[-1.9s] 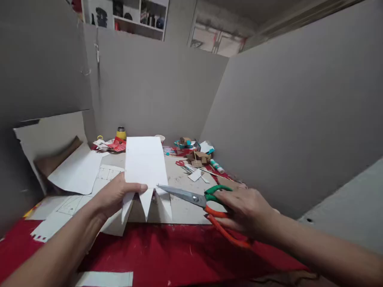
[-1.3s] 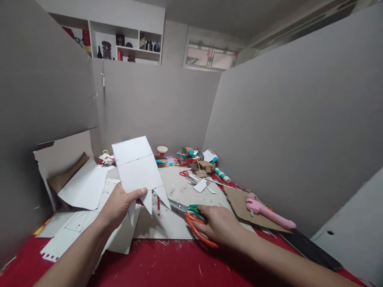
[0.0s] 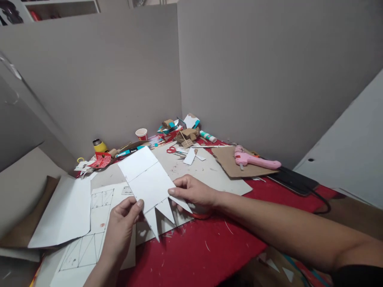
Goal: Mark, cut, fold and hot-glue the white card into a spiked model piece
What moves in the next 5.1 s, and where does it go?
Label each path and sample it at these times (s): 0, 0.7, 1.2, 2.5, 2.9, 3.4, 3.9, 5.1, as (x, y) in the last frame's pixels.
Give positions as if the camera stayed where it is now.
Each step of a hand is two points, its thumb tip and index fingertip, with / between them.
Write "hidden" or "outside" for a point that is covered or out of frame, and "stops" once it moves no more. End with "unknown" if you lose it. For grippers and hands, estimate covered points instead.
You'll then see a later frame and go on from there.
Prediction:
white card with spiked edge: (150, 186) (144, 194) (154, 203) (146, 206) (119, 223) (123, 224) (119, 228) (118, 224)
large scissors with green and orange handles: (193, 209) (193, 209) (193, 209) (193, 209) (178, 193) (175, 195) (180, 171) (181, 166)
clear plastic ruler: hidden hidden hidden (151, 191) (151, 191) (151, 191) (151, 191) (142, 190)
left hand: (143, 201)/(143, 207) (123, 194)/(126, 191) (132, 196)/(129, 194) (121, 192)/(116, 182) (96, 190)/(89, 182) (95, 191)/(95, 182) (95, 192)/(93, 183) (95, 192)/(96, 187)
right hand: (168, 192)/(172, 201) (169, 186)/(171, 190) (174, 175)/(176, 177) (169, 199)/(176, 209) (179, 194)/(178, 188) (192, 201)/(174, 190) (189, 176)/(181, 163) (157, 189)/(156, 185)

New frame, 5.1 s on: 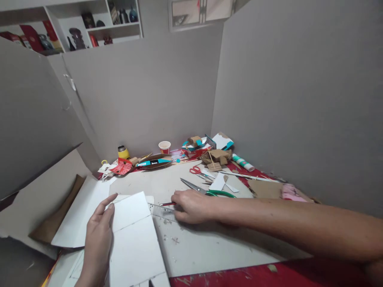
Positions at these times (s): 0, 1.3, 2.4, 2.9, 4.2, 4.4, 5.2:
white card with spiked edge: (135, 249) (181, 239) stops
red pencil: (169, 205) (209, 199) (208, 217) (216, 215) (203, 191) (212, 189) (204, 211)
clear plastic ruler: (160, 210) (199, 206) (164, 226) (158, 220) (178, 181) (187, 173) (172, 212)
left hand: (117, 203)/(117, 196) (155, 195)/(150, 190) (166, 198)/(166, 195) (166, 198)/(166, 193) (153, 184)/(153, 181) (166, 196)/(164, 189) (158, 197)/(159, 190)
right hand: (177, 213)/(176, 207) (199, 213)/(203, 219) (197, 223)/(190, 215) (206, 221)/(201, 216) (187, 196)/(187, 200) (195, 190)/(197, 193) (205, 202)/(191, 196)

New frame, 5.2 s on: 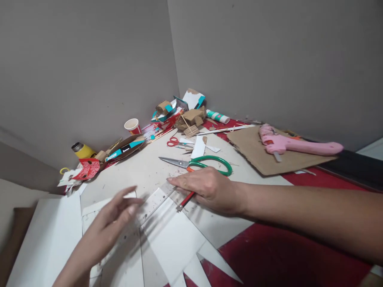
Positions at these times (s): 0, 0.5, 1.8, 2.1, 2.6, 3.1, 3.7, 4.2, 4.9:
red pencil: (188, 199) (185, 214) (190, 231) (192, 233) (194, 240) (195, 242) (202, 243) (195, 240) (195, 240)
clear plastic ruler: (148, 221) (142, 225) (142, 202) (142, 203) (143, 202) (144, 201) stops
left hand: (128, 205)/(132, 190) (144, 210)/(147, 202) (138, 201)/(142, 195) (138, 202)/(142, 196) (138, 202)/(143, 196) (138, 202)/(144, 194) (136, 205)/(144, 195) stops
right hand: (187, 185)/(169, 185) (183, 198)/(164, 192) (188, 212)/(176, 211) (196, 214)/(178, 211) (205, 223)/(177, 209) (205, 224)/(178, 209) (211, 224)/(179, 215) (200, 223)/(177, 210) (201, 221)/(179, 211)

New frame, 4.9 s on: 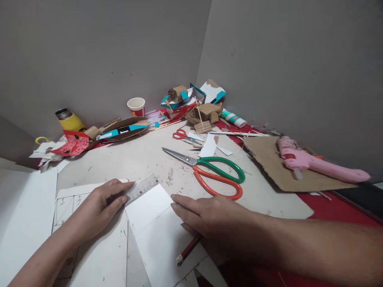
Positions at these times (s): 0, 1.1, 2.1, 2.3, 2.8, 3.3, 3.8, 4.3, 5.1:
red pencil: (191, 246) (171, 183) (170, 186) (169, 186) (169, 186) (170, 186) (170, 186) (170, 186) (184, 166)
right hand: (199, 225)/(175, 210) (145, 190)/(153, 194) (145, 195)/(151, 199) (145, 195)/(151, 198) (145, 194)/(152, 198) (146, 194)/(152, 200) (146, 194)/(152, 199) (146, 194)/(151, 199) (156, 168)/(157, 170)

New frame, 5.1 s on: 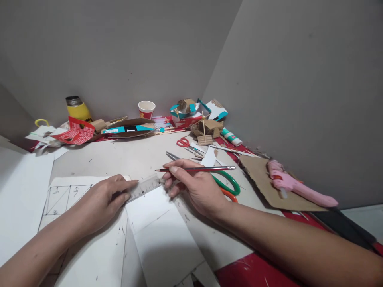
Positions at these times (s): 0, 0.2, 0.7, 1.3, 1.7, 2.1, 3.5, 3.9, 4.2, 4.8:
red pencil: (195, 169) (199, 168) (198, 173) (197, 173) (192, 180) (191, 182) (187, 189) stops
right hand: (168, 167)/(166, 169) (169, 171)/(169, 171) (170, 177)/(173, 179) (169, 181)/(172, 182) (166, 188)/(166, 189) (165, 190)/(164, 191) (162, 192)/(158, 196) stops

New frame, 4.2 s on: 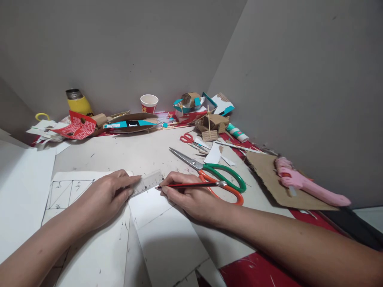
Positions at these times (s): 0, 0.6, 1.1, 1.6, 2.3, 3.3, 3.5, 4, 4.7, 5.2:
red pencil: (191, 186) (191, 185) (191, 185) (191, 184) (210, 188) (210, 189) (212, 189) (207, 188) stops
clear plastic ruler: (142, 185) (142, 185) (142, 185) (142, 184) (133, 185) (116, 197) (119, 195) (117, 197) (114, 198) (113, 198)
left hand: (132, 187)/(143, 182) (131, 188)/(142, 182) (132, 187)/(143, 181) (132, 188)/(143, 182) (120, 188)/(129, 176) (111, 197)/(120, 189) (113, 196)/(121, 189) (113, 197)/(120, 189) (108, 201)/(119, 190) (106, 202)/(117, 190)
right hand: (165, 188)/(163, 193) (165, 188)/(163, 194) (165, 188)/(162, 193) (166, 189)/(163, 194) (171, 183)/(165, 185) (173, 186)/(166, 187) (174, 188)/(165, 188) (171, 189)/(164, 190) stops

